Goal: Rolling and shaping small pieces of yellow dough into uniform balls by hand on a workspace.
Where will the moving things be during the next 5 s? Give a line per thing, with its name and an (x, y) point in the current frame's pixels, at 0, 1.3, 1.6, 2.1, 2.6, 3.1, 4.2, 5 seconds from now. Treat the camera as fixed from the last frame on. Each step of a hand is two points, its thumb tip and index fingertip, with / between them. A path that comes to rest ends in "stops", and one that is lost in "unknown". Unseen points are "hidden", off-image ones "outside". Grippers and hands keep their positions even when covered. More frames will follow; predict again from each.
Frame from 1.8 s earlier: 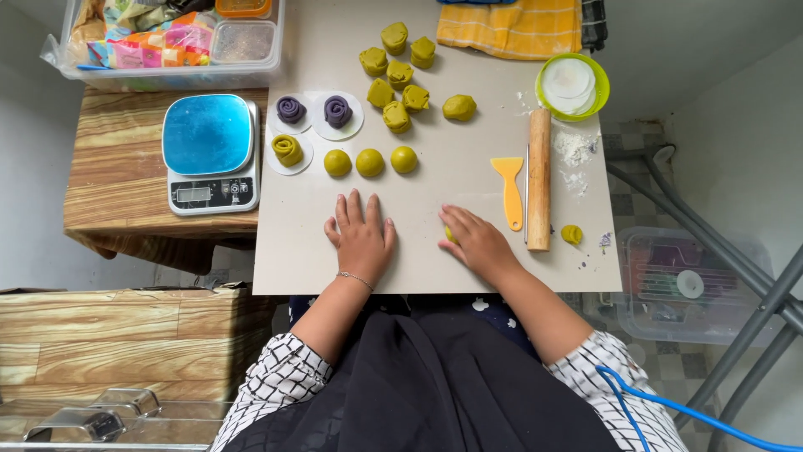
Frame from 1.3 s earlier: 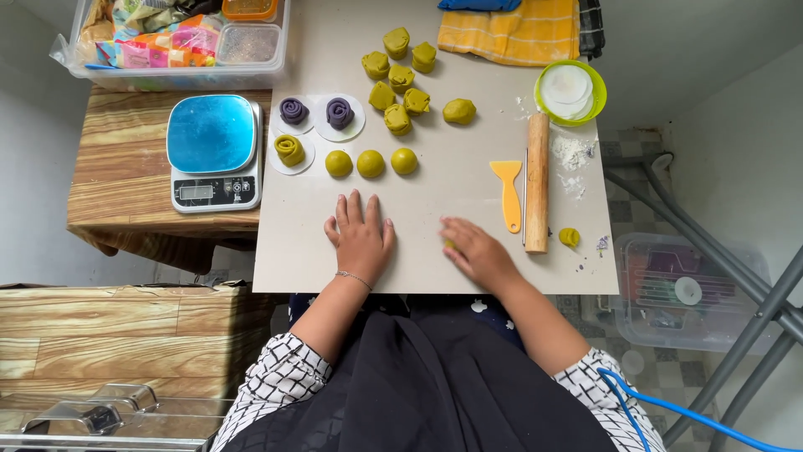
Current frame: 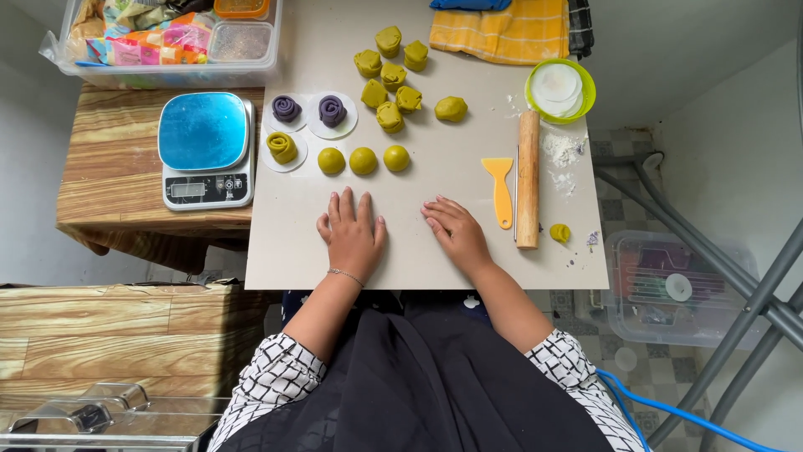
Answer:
yellow dough ball: hidden hidden hidden (431, 235) hidden hidden hidden (446, 206)
right hand: (429, 221)/(423, 214) (425, 210)/(430, 193) (432, 244)/(427, 226) (430, 250)/(417, 238) (407, 247)/(400, 227) (413, 215)/(416, 196) (434, 218)/(433, 213) (425, 217)/(433, 202)

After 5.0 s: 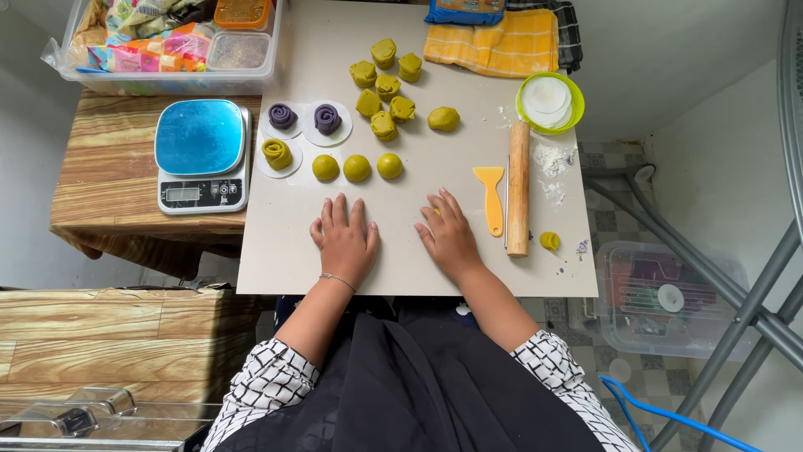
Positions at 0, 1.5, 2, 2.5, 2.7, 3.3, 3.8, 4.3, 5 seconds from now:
yellow dough ball: (437, 213) (436, 242) (434, 243) (416, 254) (436, 244) (443, 241) (436, 243) (427, 240) (416, 236)
right hand: (417, 224)/(424, 210) (430, 257)/(426, 234) (429, 256)/(422, 233) (408, 263)/(402, 241) (420, 252)/(432, 226) (431, 251)/(434, 225) (433, 253)/(422, 233) (405, 242)/(398, 218) (410, 250)/(398, 236)

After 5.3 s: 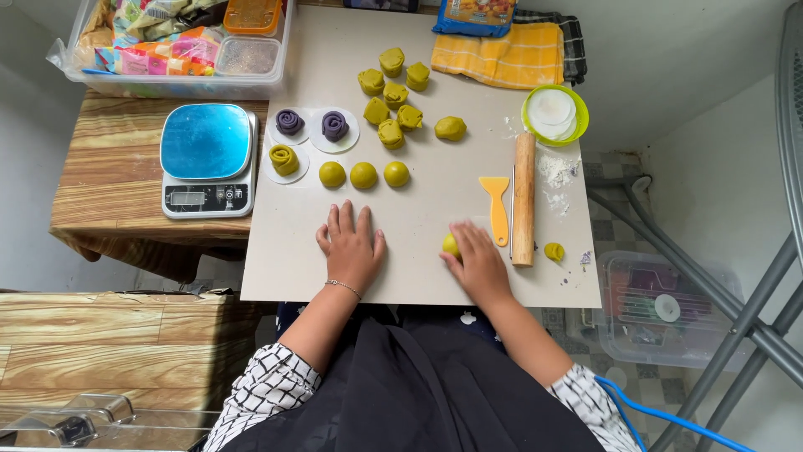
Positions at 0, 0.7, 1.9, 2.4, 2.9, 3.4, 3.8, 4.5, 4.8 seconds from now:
yellow dough ball: (453, 245) (446, 239) (449, 249) (449, 247) (449, 245) (449, 243) (441, 247) (426, 256) (437, 242)
right hand: (440, 256)/(450, 228) (429, 244)/(447, 222) (435, 262)/(447, 231) (423, 265)/(415, 245) (413, 239)/(410, 223) (437, 253)/(447, 220) (424, 271)/(416, 247) (420, 267)/(413, 239) (424, 247)/(438, 222)

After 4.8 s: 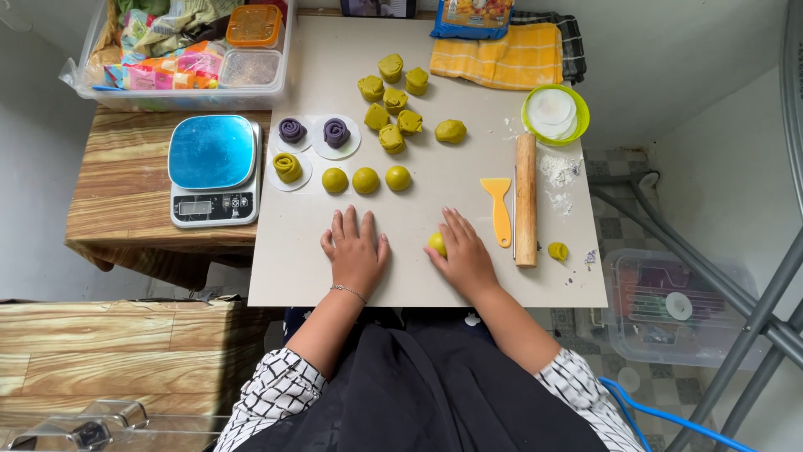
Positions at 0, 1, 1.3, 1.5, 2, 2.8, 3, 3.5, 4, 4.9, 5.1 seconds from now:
yellow dough ball: (439, 244) (428, 246) (439, 225) (427, 221) (441, 225) (437, 240) (455, 234) (455, 238) (440, 248) (440, 235) (442, 236)
right hand: (426, 249)/(440, 224) (422, 255)/(411, 236) (424, 231)/(434, 210) (422, 238)/(412, 216) (429, 226)/(436, 207) (435, 250)/(427, 226) (447, 245)/(456, 220) (447, 252)/(453, 224) (440, 258)/(431, 237) (424, 238)/(434, 216) (418, 262)/(411, 238)

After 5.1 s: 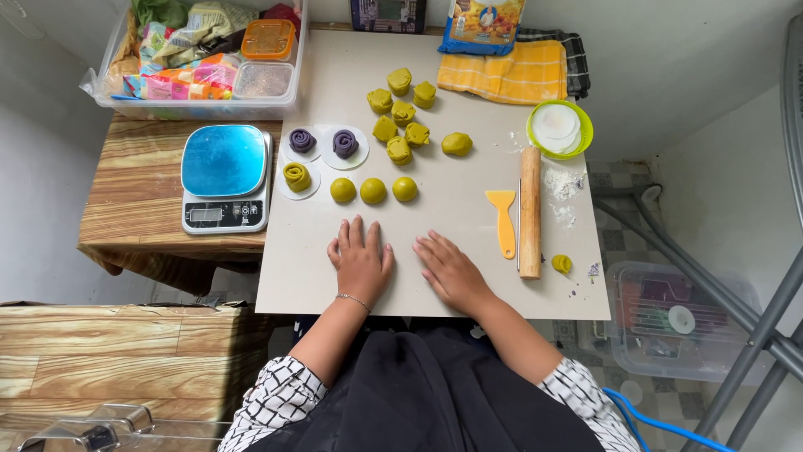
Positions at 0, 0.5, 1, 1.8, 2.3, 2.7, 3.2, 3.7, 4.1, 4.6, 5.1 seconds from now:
yellow dough ball: (446, 246) (451, 247) (456, 248) (447, 240) (454, 240) (448, 263) (450, 265) (451, 267) (452, 268) (430, 266) (445, 254)
right hand: (423, 272)/(416, 248) (423, 243)/(420, 227) (444, 254)/(457, 231) (428, 255)/(429, 229) (446, 245)/(457, 223) (445, 277)/(447, 250) (433, 277)/(428, 247) (425, 261)/(418, 242) (448, 280)/(448, 253) (426, 280)/(415, 260) (419, 252)/(423, 225)

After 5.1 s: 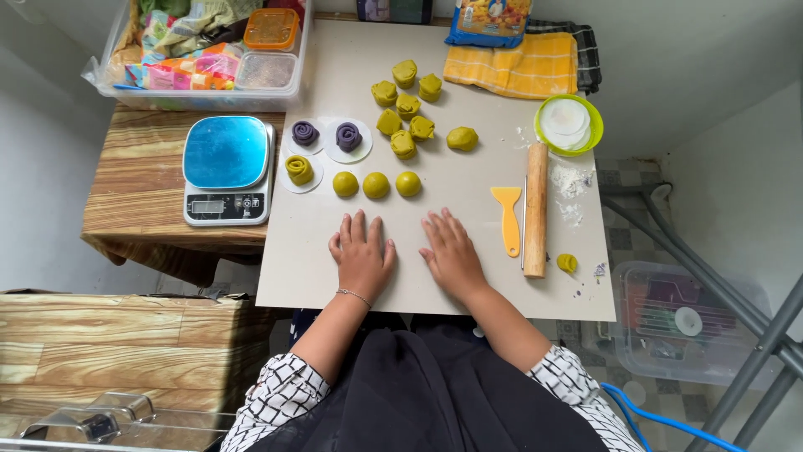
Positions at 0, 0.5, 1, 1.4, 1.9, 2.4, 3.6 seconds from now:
yellow dough ball: (446, 251) (461, 240) (456, 256) (430, 255) (445, 249) (460, 243) (446, 268)
right hand: (420, 249)/(424, 221) (449, 249)/(468, 222) (444, 270)/(464, 243) (424, 274)/(417, 250) (422, 245)/(425, 220) (449, 249)/(464, 225) (447, 281)/(442, 254)

